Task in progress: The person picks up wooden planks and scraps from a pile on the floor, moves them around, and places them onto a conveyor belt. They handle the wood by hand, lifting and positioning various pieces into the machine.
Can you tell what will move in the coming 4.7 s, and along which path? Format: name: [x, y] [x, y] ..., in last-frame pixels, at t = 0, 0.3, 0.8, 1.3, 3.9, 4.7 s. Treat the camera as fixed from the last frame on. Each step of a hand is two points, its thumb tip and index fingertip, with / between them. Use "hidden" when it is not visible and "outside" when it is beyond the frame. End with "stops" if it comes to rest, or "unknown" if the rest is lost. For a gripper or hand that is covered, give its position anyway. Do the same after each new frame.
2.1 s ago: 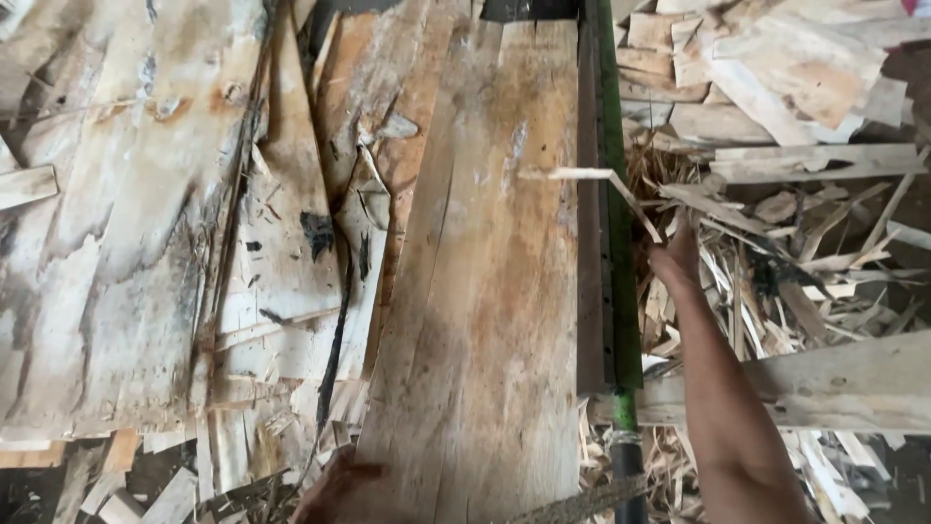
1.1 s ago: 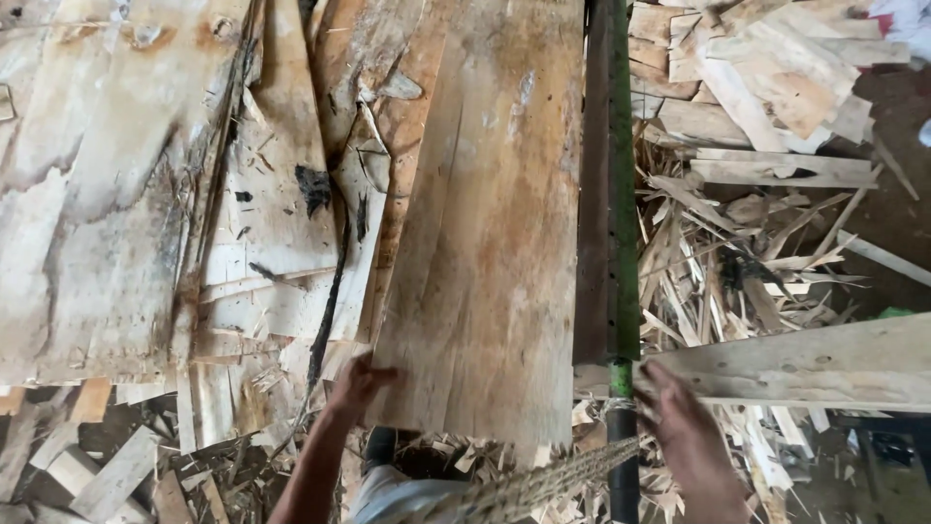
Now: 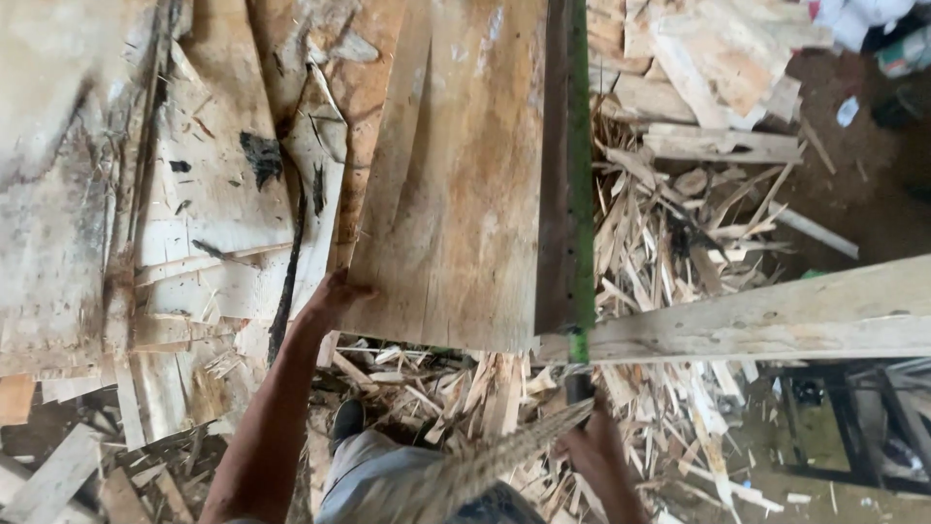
wide tan veneer sheet: [458, 160] [451, 172] [439, 180] [443, 204] [4, 191] outside
left hand: [376, 296]/[369, 279] [373, 297]/[368, 280] [347, 329]/[348, 309] [307, 357]/[319, 326] outside outside
right hand: [558, 415]/[585, 383] [524, 407]/[541, 393] [547, 430]/[562, 407] [570, 437]/[564, 419] [289, 403]/[288, 358] outside

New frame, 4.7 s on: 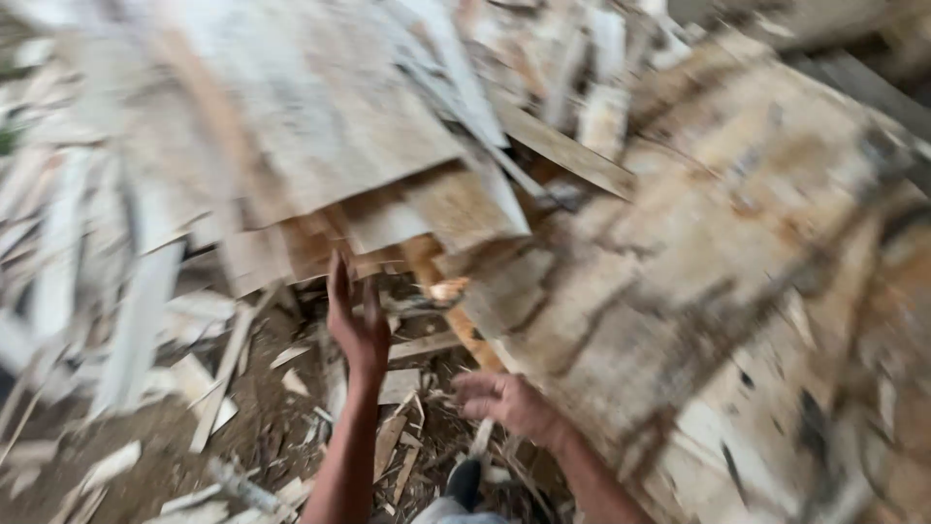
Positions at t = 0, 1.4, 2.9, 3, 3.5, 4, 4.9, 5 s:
long stained veneer sheet: hidden [711, 280] [745, 241] [773, 256] [781, 285] [692, 265] [731, 240] [730, 234]
left hand: [369, 283]/[332, 260] [593, 363]/[574, 324] [684, 285]/[699, 282] [721, 303]/[741, 299] [744, 341]/[765, 314] [622, 291]/[625, 276] [651, 288]/[663, 283] [643, 296]/[659, 277]
right hand: [467, 401]/[455, 387] [677, 506]/[674, 490] [667, 356]/[689, 342] [673, 363]/[692, 347] [695, 388]/[724, 371] [650, 367]/[671, 364] [798, 252]/[792, 255] [800, 234]/[797, 235]

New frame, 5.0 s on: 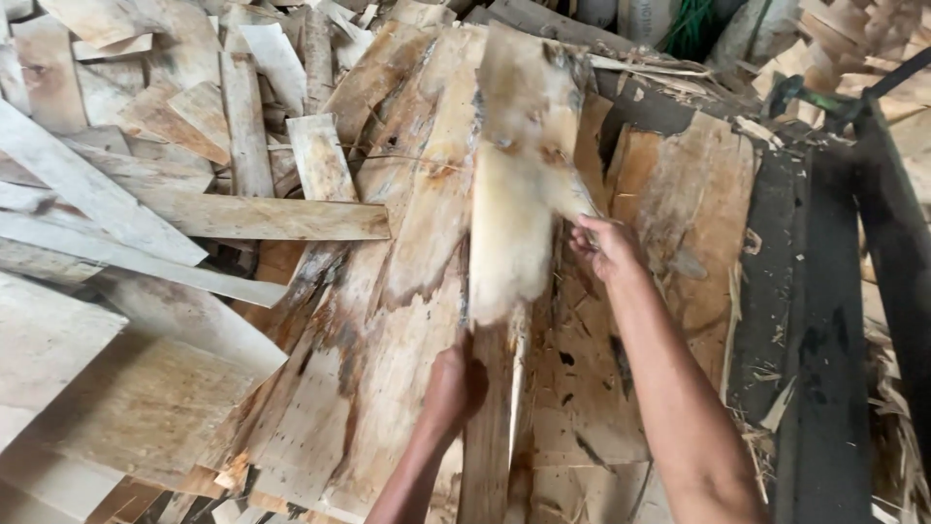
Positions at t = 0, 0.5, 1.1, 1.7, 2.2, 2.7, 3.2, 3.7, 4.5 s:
long stained veneer sheet: [516, 255] [544, 258] [600, 294] [605, 303] [620, 303] [642, 315] [738, 402] [752, 427] [752, 427]
knotty veneer piece with dark forked mark: [441, 172] [441, 172] [441, 172] [441, 172] [441, 172] [441, 172] [731, 288] [724, 278] [895, 244]
left hand: [466, 366]/[476, 330] [498, 372]/[516, 334] [546, 404]/[517, 358] [513, 406]/[497, 365] [528, 414]/[524, 376] [533, 414]/[533, 378] [557, 418]/[546, 377] [583, 417]/[549, 377] [580, 416]/[548, 378]
right hand: [580, 219]/[579, 219] [595, 258]/[605, 257] [630, 319]/[632, 311] [645, 384]/[667, 370] [528, 424]/[553, 390] [589, 414]/[591, 390] [829, 485]/[831, 471] [685, 420]/[710, 389] [912, 365]/[904, 367]

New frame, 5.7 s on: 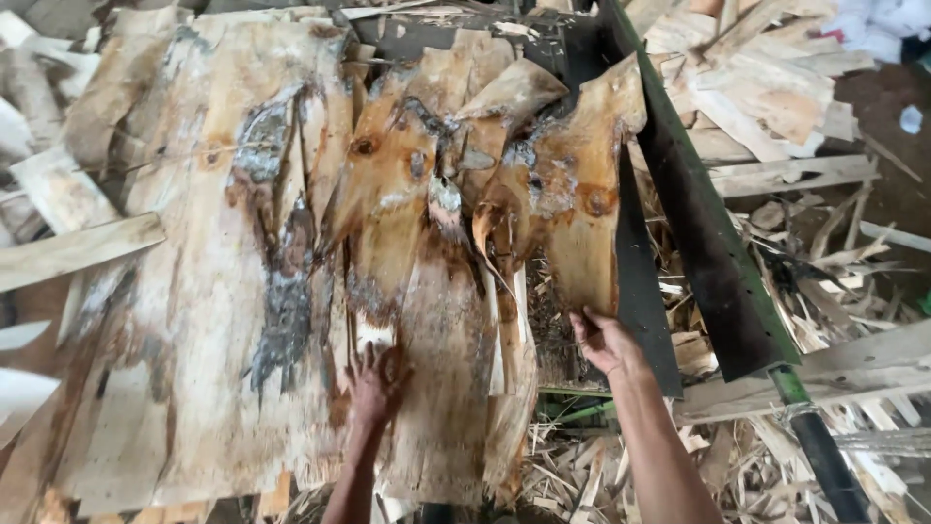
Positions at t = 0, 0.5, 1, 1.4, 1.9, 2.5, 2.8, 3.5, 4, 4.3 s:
green lever cutter blade: [698, 226] [698, 226] [698, 226] [698, 226] [698, 226] [731, 223] [715, 223] [680, 234] [732, 234] [776, 233]
long stained veneer sheet: [422, 277] [430, 288] [471, 275] stops
knotty veneer piece with dark forked mark: [575, 196] [626, 283] [747, 311] [704, 301] [701, 282] [679, 265] [659, 247] [646, 242] [664, 257] [668, 274]
left hand: [401, 361]/[393, 346] [484, 347]/[471, 336] [554, 358]/[540, 356] [630, 415]/[628, 410] [648, 401]/[628, 387] [646, 386]/[621, 369] [633, 358]/[630, 370] [620, 346]/[613, 338] [626, 373]/[607, 367] [632, 395]/[614, 385]
right hand: [587, 310]/[580, 310] [625, 391]/[616, 392] [695, 437]/[686, 433] [704, 465]/[692, 467] [715, 501]/[696, 490] [811, 462]/[798, 413] [779, 456]/[783, 410] [711, 460]/[724, 431] [772, 467]/[762, 451] [704, 437]/[675, 429]

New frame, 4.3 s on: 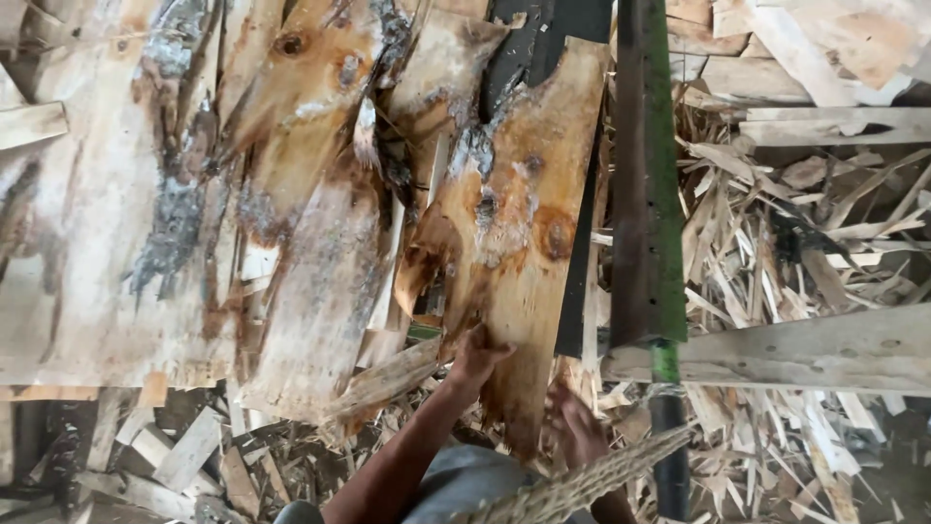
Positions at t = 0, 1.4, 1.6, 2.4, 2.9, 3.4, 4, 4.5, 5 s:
knotty veneer piece with dark forked mark: [516, 226] [491, 205] [492, 223] [510, 236] [507, 207] [417, 219] [421, 267] [332, 269] [297, 281]
left hand: [513, 345]/[505, 331] [468, 228]/[475, 214] [377, 259]/[377, 230] [510, 292]/[481, 248] [525, 259]/[522, 256] [355, 272]/[365, 238] [376, 336]/[372, 320] [198, 515]/[229, 470] [166, 481]/[159, 435]
right hand: [570, 397]/[558, 384] [440, 320]/[444, 294] [472, 309]/[463, 295] [548, 359]/[537, 356] [535, 366]/[544, 340] [534, 376]/[541, 354] [478, 398]/[480, 351] [492, 281]/[496, 257] [473, 169]/[451, 162]

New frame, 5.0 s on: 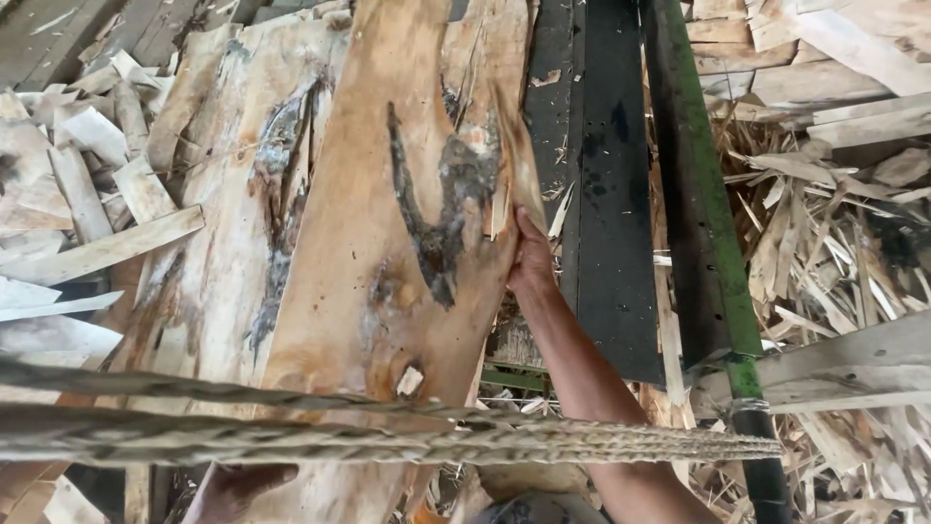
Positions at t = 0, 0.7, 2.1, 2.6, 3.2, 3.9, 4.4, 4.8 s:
knotty veneer piece with dark forked mark: [381, 320] [421, 336] [478, 322] [475, 304] [463, 322] [463, 322] [463, 322] [470, 333]
veneer scrap with long thin tail: [516, 160] [607, 218] [695, 394] [678, 459] [662, 520] [352, 207] [314, 244] [314, 244]
left hand: [283, 495]/[279, 455] [499, 335]/[488, 292] [442, 325]/[407, 288] [441, 322]/[404, 286] [475, 391]/[469, 378] [316, 406]/[359, 404] [351, 365]/[286, 357] [362, 471]/[306, 457]
right hand: [523, 209]/[505, 206] [545, 264]/[544, 267] [605, 412]/[600, 418] unknown

